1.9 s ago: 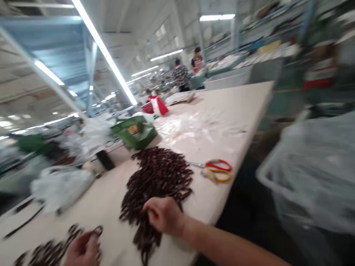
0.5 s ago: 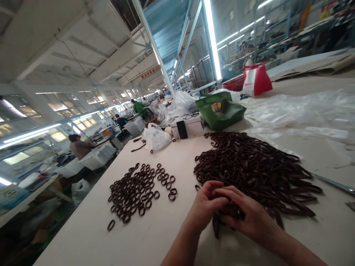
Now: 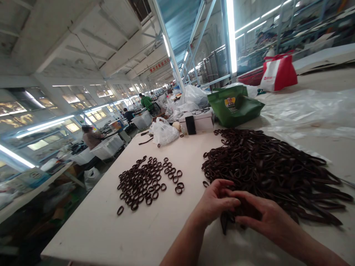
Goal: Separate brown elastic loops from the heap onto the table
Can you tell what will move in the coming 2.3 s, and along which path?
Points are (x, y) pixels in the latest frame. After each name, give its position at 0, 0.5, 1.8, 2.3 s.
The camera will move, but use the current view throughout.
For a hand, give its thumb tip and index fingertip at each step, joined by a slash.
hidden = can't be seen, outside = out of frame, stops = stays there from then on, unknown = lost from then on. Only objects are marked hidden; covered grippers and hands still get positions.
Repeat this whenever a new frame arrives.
left hand: (243, 205)/(233, 187) (243, 201)/(230, 203) (230, 202)/(230, 203) (231, 203)/(232, 201)
right hand: (239, 216)/(229, 196) (242, 202)/(234, 196) (241, 205)/(244, 210) (245, 201)/(240, 200)

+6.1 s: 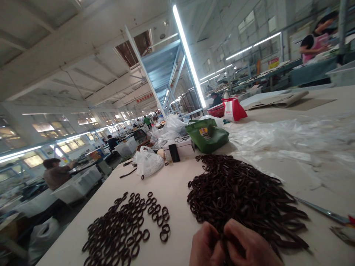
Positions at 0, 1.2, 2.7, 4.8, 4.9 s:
brown elastic loop: (222, 237) (175, 210) (173, 204) stops
left hand: (222, 243)/(216, 243) (175, 217)/(173, 212) (221, 242)/(217, 240) (227, 237)/(225, 227) (225, 235)/(225, 229)
right hand: (232, 239)/(230, 245) (229, 229)/(224, 224) (227, 233)/(212, 221) unknown

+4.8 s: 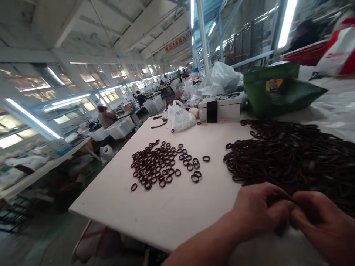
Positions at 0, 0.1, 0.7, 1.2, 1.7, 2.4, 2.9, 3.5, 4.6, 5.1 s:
brown elastic loop: (290, 201) (288, 201) (218, 168) stops
brown elastic loop: hidden hidden hidden (268, 189) (279, 189) (283, 200) (282, 201) (283, 201) (219, 167) (218, 166)
left hand: (289, 207)/(287, 198) (284, 204)/(286, 199) (214, 166)/(215, 160) (253, 185)/(258, 182) (258, 189)/(264, 194) (283, 210)/(262, 202) (264, 196)/(259, 195) (267, 200)/(264, 199) (215, 172)/(214, 167) (225, 184)/(228, 184)

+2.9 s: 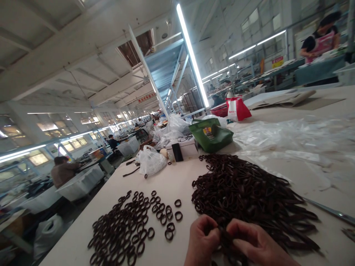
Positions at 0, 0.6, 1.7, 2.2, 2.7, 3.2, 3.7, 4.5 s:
brown elastic loop: (224, 233) (229, 232) (183, 210) stops
brown elastic loop: hidden (198, 226) (198, 226) (199, 225) (222, 224) (225, 224) (225, 231) (226, 236)
left hand: (217, 232)/(215, 232) (224, 236)/(222, 236) (183, 217)/(181, 212) (195, 230)/(197, 228) (225, 233)/(220, 231) (229, 235)/(223, 234) (230, 246)/(225, 250) (219, 241)/(221, 239)
right hand: (231, 239)/(231, 243) (236, 234)/(234, 238) (231, 231)/(227, 226) (233, 230)/(228, 230) (230, 236)/(222, 218) (231, 234)/(225, 218) (233, 235)/(224, 226) (236, 242)/(241, 249)

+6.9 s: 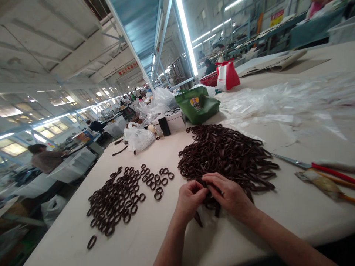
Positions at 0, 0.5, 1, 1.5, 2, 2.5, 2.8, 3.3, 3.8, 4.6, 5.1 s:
brown elastic loop: (205, 185) (209, 188) (204, 191) (208, 187) (164, 180) hidden hidden hidden hidden hidden hidden
brown elastic loop: hidden hidden hidden hidden hidden (194, 194) (191, 184) (207, 192) (203, 193) (206, 186) (189, 194)
left hand: (207, 188)/(202, 193) (210, 197)/(207, 196) (202, 188)/(201, 189) (201, 190)/(201, 191) (168, 181)/(167, 181) (192, 196)/(191, 197) (189, 186)/(187, 189) (208, 199)/(203, 199) (202, 190)/(199, 191) (202, 189)/(200, 191) (185, 192)/(182, 192)
right hand: (211, 185)/(202, 181) (215, 186)/(207, 185) (211, 193)/(211, 196) (215, 187)/(211, 185) (211, 186)/(207, 184) (211, 187)/(207, 187) (211, 187)/(205, 183) (211, 190)/(203, 188) (209, 196)/(209, 199) (213, 185)/(208, 184) (211, 185)/(207, 184)

